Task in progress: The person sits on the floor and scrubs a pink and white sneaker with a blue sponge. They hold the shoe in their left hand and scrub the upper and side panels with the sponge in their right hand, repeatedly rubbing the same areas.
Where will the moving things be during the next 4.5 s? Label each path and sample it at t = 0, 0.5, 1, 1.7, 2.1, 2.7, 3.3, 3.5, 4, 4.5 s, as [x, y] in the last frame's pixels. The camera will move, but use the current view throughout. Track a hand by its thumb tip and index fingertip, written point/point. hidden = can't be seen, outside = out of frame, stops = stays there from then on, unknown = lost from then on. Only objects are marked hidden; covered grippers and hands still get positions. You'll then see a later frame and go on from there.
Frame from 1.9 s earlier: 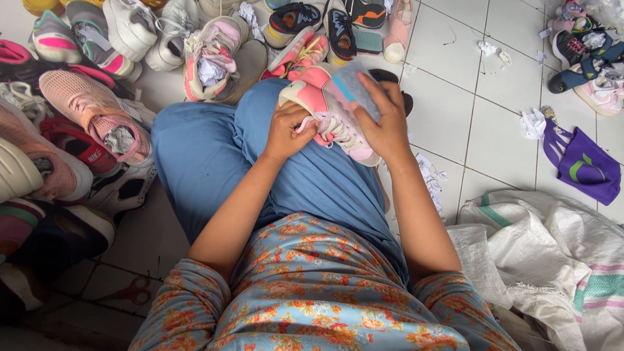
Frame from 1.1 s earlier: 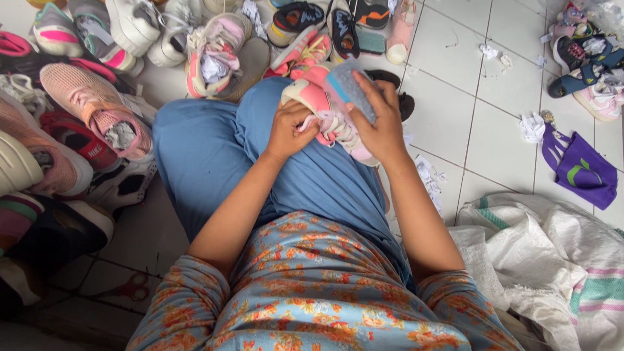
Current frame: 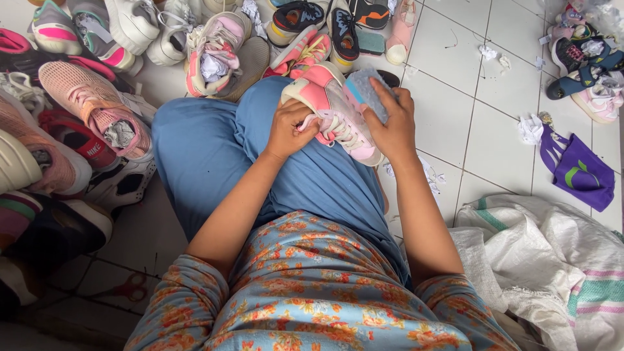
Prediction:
blue sponge: [368, 95] [349, 80] [332, 91] [372, 109] [381, 114] [345, 104] [350, 84] [327, 92] [343, 103] [369, 103]
right hand: [363, 110]/[370, 82] [348, 98]/[352, 66] [337, 107]/[341, 72] [365, 125]/[374, 96] [373, 129]/[382, 101] [344, 119]/[351, 88] [349, 100]/[353, 70] [334, 109]/[336, 74] [343, 120]/[348, 87] [365, 119]/[372, 91]

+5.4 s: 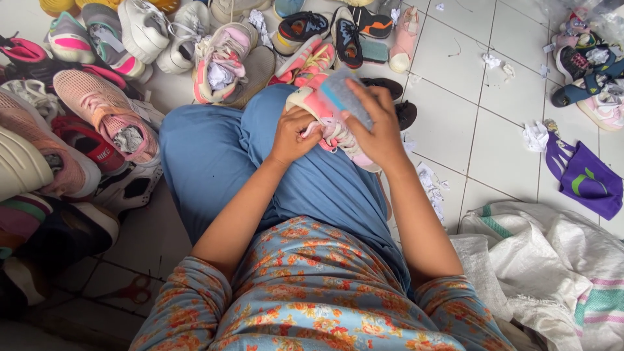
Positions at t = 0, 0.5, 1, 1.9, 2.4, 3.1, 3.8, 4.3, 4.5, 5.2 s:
blue sponge: [344, 98] [341, 110] [359, 118] [361, 107] [357, 92] [388, 126] [352, 106] [362, 92] [349, 113] [395, 136]
right hand: [347, 116]/[351, 83] [341, 129]/[347, 96] [357, 134]/[365, 104] [358, 123]/[363, 94] [357, 110]/[359, 81] [380, 142]/[390, 115] [352, 121]/[357, 92] [359, 109]/[365, 82] [349, 133]/[357, 100] [383, 153]/[396, 125]

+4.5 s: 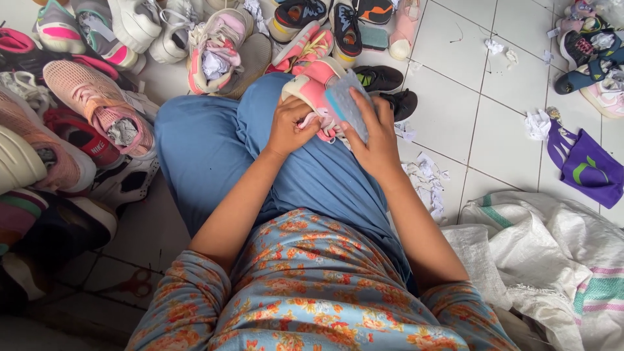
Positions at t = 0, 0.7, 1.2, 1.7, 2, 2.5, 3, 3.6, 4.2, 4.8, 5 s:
blue sponge: [348, 103] [395, 126] [374, 109] [346, 103] [360, 93] [329, 86] [343, 106] [382, 116] [380, 131] [374, 113] [354, 104]
right hand: [348, 123]/[355, 89] [383, 143]/[396, 115] [371, 127]/[381, 98] [351, 117]/[354, 86] [357, 106]/[361, 76] [338, 106]/[338, 71] [342, 122]/[347, 90] [376, 134]/[384, 106] [374, 149]/[384, 121] [368, 129]/[378, 101] [354, 120]/[362, 90]

